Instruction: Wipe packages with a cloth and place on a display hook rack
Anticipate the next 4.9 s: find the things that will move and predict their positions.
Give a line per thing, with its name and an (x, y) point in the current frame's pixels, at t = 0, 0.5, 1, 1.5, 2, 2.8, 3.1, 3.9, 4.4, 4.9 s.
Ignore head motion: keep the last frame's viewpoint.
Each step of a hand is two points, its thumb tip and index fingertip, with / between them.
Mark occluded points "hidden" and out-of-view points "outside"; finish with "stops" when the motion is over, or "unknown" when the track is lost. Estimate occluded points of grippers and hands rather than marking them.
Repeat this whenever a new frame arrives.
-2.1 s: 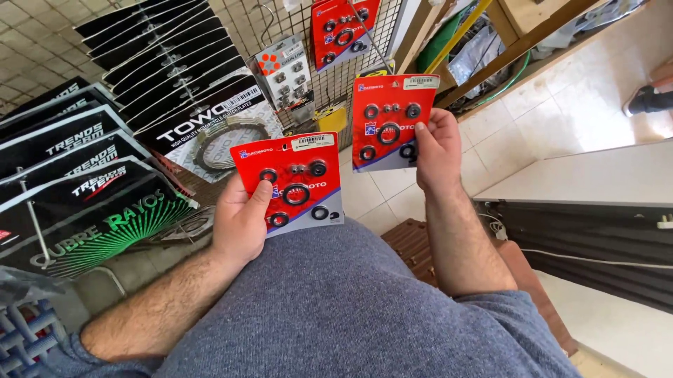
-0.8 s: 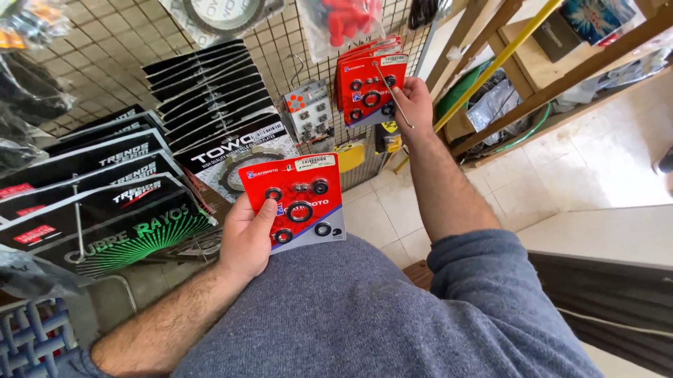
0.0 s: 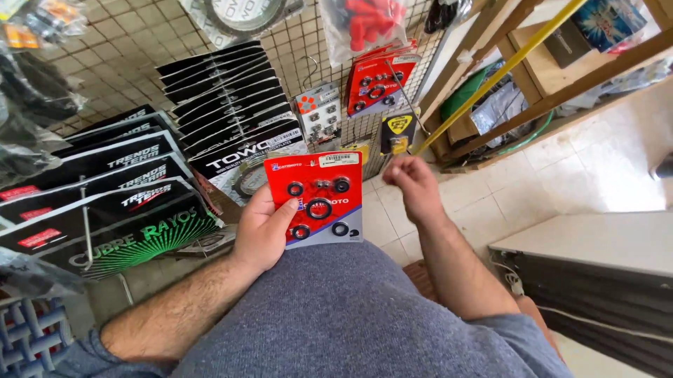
red oil seal package: (317, 200) (363, 206) (427, 174) (427, 165) (410, 138) (383, 81) (384, 90) stops
left hand: (294, 203)/(300, 185) (332, 209)/(337, 191) (323, 202)/(327, 195) (318, 201)/(320, 194) (312, 199)/(314, 192) (295, 204)/(298, 197) (286, 218)/(291, 211) (350, 317)/(358, 314) outside outside
right hand: (392, 170)/(391, 163) (383, 214)/(382, 199) (442, 180)/(444, 176) (436, 168)/(437, 166) (420, 142)/(421, 139) (389, 86)/(396, 90) (395, 127)/(414, 117) (381, 356)/(385, 351) outside outside

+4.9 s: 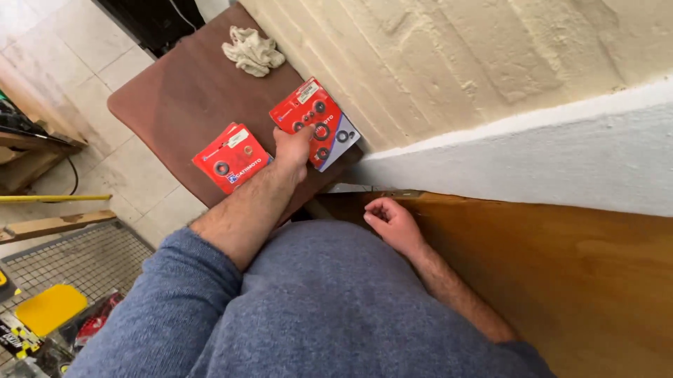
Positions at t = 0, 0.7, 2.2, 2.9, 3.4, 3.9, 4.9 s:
stack of red oil seal packages: (314, 125) (311, 134) outside outside outside outside outside
left hand: (324, 122)/(293, 122) (311, 130)/(296, 127) outside outside outside outside outside
right hand: (368, 216)/(368, 206) (364, 191)/(368, 176) outside outside outside outside outside

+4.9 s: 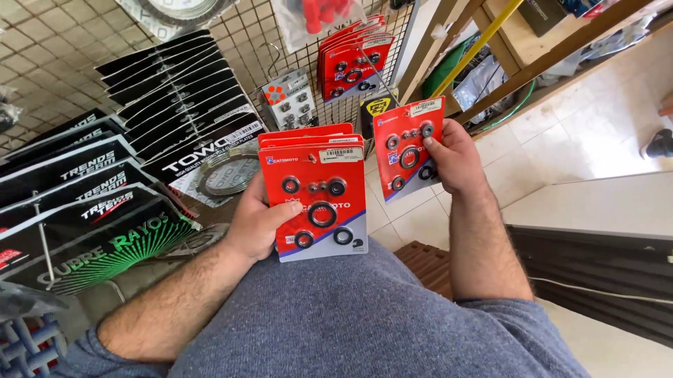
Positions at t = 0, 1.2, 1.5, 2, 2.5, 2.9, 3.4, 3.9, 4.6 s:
stack of red oil seal packages: (314, 196) (323, 193) (334, 198) (312, 198) (308, 204) (297, 208) (292, 210) (287, 213) (311, 202)
red oil seal package: (410, 149) (355, 75) (355, 75) (355, 75) (355, 75) (355, 75) (355, 75) hidden hidden
red oil seal package: hidden hidden (334, 207) (368, 224) (434, 173) (402, 149) (380, 118) (356, 80) (355, 79)
left hand: (305, 209)/(296, 165) (313, 203)/(302, 161) (324, 210)/(315, 167) (314, 205)/(313, 177) (296, 212)/(291, 180) (284, 217)/(279, 185) (280, 218)/(272, 190) (276, 224)/(266, 195) (301, 211)/(292, 181)
right hand: (422, 139)/(426, 127) (394, 118)/(400, 115) (370, 219)/(380, 207) (396, 221)/(396, 218) (455, 171)/(462, 159) (419, 143)/(420, 133) (397, 113)/(397, 105) (372, 75)/(378, 75) (360, 219)/(365, 202)

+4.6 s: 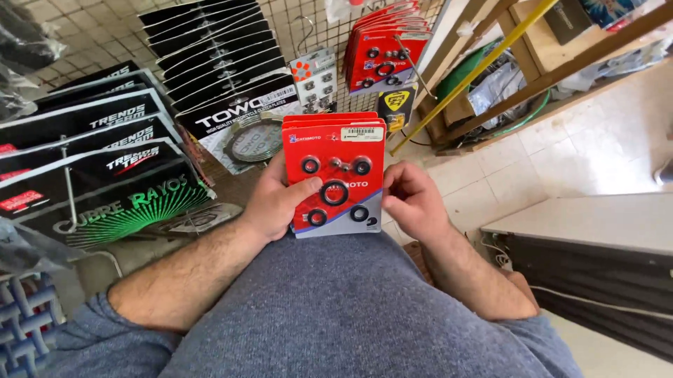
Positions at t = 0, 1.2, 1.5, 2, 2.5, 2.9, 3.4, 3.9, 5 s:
stack of red oil seal packages: (334, 176) (320, 178) (314, 177) (315, 177) (311, 179) (321, 175) (343, 182) (337, 180) (312, 180)
red oil seal package: (334, 181) (436, 134) (428, 131) (413, 106) (387, 65) stops
red oil seal package: hidden hidden hidden hidden hidden hidden (344, 186) (420, 189) (417, 119)
left hand: (324, 184)/(317, 154) (310, 185)/(305, 157) (305, 185)/(299, 158) (306, 184)/(300, 157) (301, 187)/(293, 159) (312, 187)/(304, 158) (325, 187)/(328, 158) (320, 184)/(319, 161) (296, 183)/(294, 160)
right hand: (378, 200)/(383, 185) (445, 145)/(447, 130) (439, 134)/(439, 123) (426, 107)/(427, 99) (401, 67)/(403, 66) (411, 109)/(418, 106) (377, 199)/(388, 203) (442, 191)/(447, 181) (434, 117)/(433, 111)

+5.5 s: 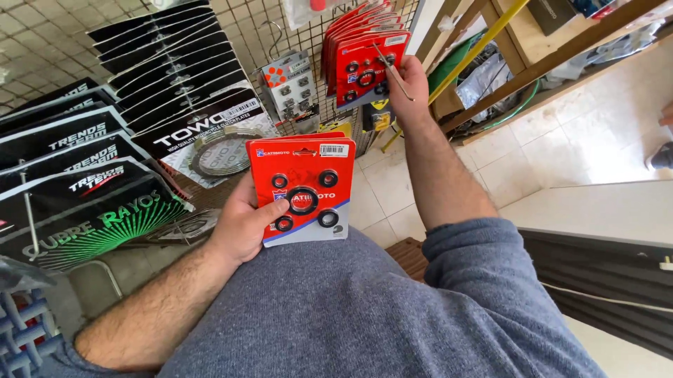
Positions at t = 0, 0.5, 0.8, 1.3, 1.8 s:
stack of red oil seal packages: (302, 190) (316, 190) (326, 193) (341, 204) (352, 216)
left hand: (286, 204)/(280, 172) (295, 193)/(289, 160) (290, 174)/(300, 151) (299, 176)/(314, 160) (305, 200)/(322, 177)
right hand: (387, 64)/(391, 65) (365, 203)/(347, 164) (363, 216)/(363, 171) (392, 239)/(395, 209) (407, 250)/(417, 219)

